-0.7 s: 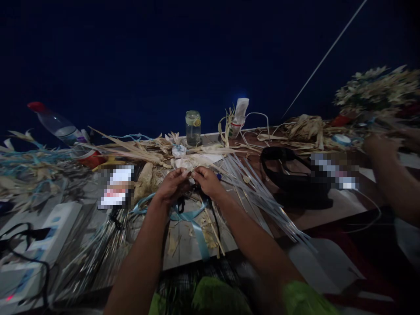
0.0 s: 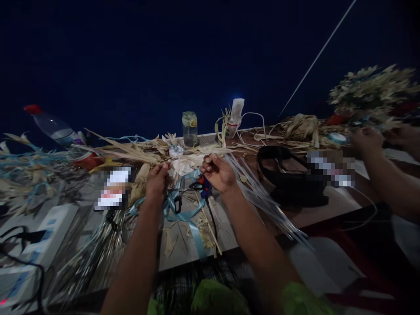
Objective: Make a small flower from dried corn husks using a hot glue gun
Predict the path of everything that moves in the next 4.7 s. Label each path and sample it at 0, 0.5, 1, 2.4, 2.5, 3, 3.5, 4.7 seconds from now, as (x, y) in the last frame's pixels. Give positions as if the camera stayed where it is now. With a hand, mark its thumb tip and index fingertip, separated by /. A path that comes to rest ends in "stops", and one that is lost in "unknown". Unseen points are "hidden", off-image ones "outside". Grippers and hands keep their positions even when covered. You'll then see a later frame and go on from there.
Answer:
small corn husk flower piece: (167, 164) (191, 171) (177, 164) (174, 170) (175, 171) (181, 172) (183, 169) (177, 172)
left hand: (169, 164)/(169, 164) (189, 176)/(190, 169) (177, 166)/(178, 164) (172, 165)/(171, 169) (173, 165)/(172, 168) (179, 167)/(179, 168) (183, 168)/(181, 170) (179, 167)/(175, 170)
right hand: (210, 158)/(211, 161) (195, 170)/(196, 171) (205, 161)/(206, 163) (195, 171)/(198, 177) (194, 170)/(193, 168) (188, 176)/(183, 174) (197, 165)/(196, 175) (189, 179)/(179, 172)

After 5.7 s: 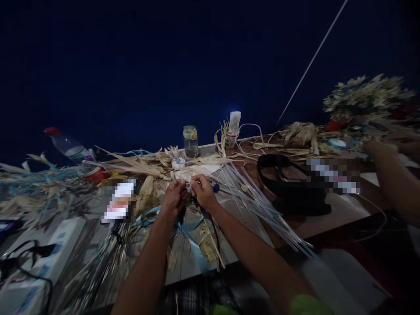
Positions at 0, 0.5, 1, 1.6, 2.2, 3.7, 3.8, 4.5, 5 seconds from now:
left hand: (187, 180)/(183, 184) (190, 181)/(188, 184) (189, 180)/(188, 184) (188, 179)/(186, 183) (194, 184)/(189, 183) (192, 186)/(187, 181) (193, 187)/(187, 181) (190, 184)/(184, 181) (190, 182)/(186, 181)
right hand: (192, 181)/(192, 182) (197, 178)/(198, 172) (196, 177)/(198, 180) (195, 177)/(198, 187) (193, 179)/(197, 187) (197, 178)/(196, 185) (195, 180)/(196, 186) (196, 180)/(193, 183) (195, 179)/(195, 182)

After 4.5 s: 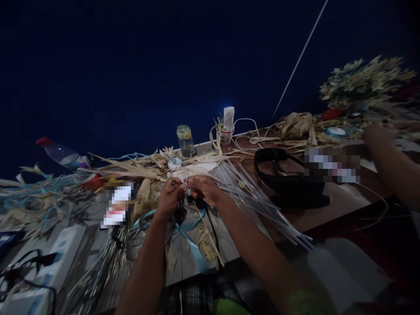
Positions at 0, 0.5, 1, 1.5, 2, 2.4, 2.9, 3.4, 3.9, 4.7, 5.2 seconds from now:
left hand: (185, 185)/(179, 183) (185, 184)/(181, 183) (186, 183)/(186, 189) (187, 183)/(186, 190) (187, 183)/(188, 190) (181, 180)/(181, 187) (186, 183)/(185, 190) (189, 184)/(188, 186) (189, 184)/(189, 188) (187, 183)/(186, 188) (179, 180)/(178, 185)
right hand: (189, 181)/(188, 184) (188, 181)/(190, 183) (189, 181)/(188, 182) (191, 178)/(192, 184) (191, 175)/(195, 188) (189, 178)/(186, 184) (190, 180)/(190, 184) (190, 179)/(196, 188) (196, 173)/(197, 183) (209, 165)/(203, 171) unknown

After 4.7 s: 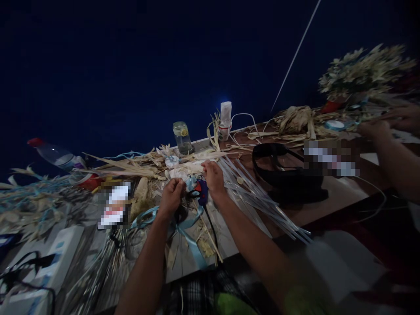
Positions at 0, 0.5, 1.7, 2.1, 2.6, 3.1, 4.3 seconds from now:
small corn husk flower piece: (182, 180) (174, 179) (161, 180) (165, 180) (173, 179) (173, 179) (167, 180)
black-handled scissors: (181, 209) (181, 209) (181, 209) (179, 189) (179, 180) (181, 183) (183, 180)
left hand: (184, 181)/(183, 186) (176, 178)/(175, 183) (161, 177)/(159, 182) (166, 177)/(165, 181) (176, 179)/(173, 180) (174, 179)/(174, 180) (166, 178)/(164, 182)

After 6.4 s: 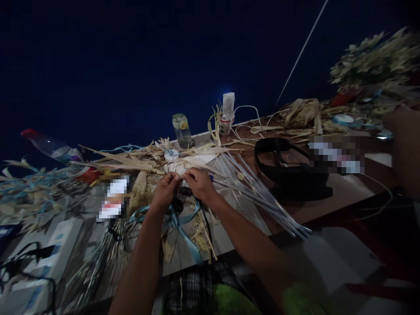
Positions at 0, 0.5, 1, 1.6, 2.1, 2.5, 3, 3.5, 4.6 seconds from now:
left hand: (180, 177)/(179, 179) (183, 177)/(181, 173) (173, 172)/(178, 180) (180, 175)/(179, 180) (180, 176)/(180, 175) (179, 175)/(178, 173) (181, 175)/(180, 176) (185, 178)/(185, 180) (186, 181)/(189, 175)
right hand: (183, 175)/(183, 180) (186, 168)/(187, 177) (185, 171)/(187, 179) (184, 172)/(187, 181) (182, 173)/(184, 180) (184, 172)/(185, 177) (181, 173)/(183, 181) (183, 175)/(183, 177) (190, 167)/(190, 169)

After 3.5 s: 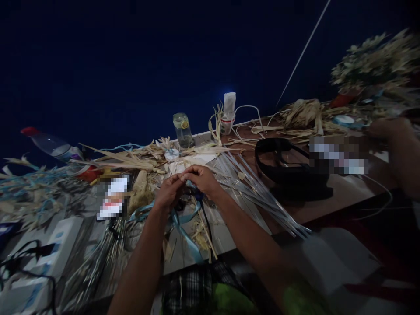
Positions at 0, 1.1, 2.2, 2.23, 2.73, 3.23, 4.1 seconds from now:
small corn husk flower piece: (184, 174) (188, 172) (173, 173) (171, 172) (165, 173) (169, 173) (173, 174)
left hand: (186, 178)/(186, 179) (187, 180)/(190, 174) (172, 175)/(174, 171) (171, 174)/(173, 171) (164, 173)/(167, 172) (168, 173)/(171, 173) (172, 174)/(173, 174)
right hand: (184, 174)/(183, 176) (191, 166)/(191, 168) (187, 172)/(186, 173) (186, 174)/(185, 175) (182, 182)/(181, 184) (206, 157)/(206, 162) (218, 161)/(214, 159)

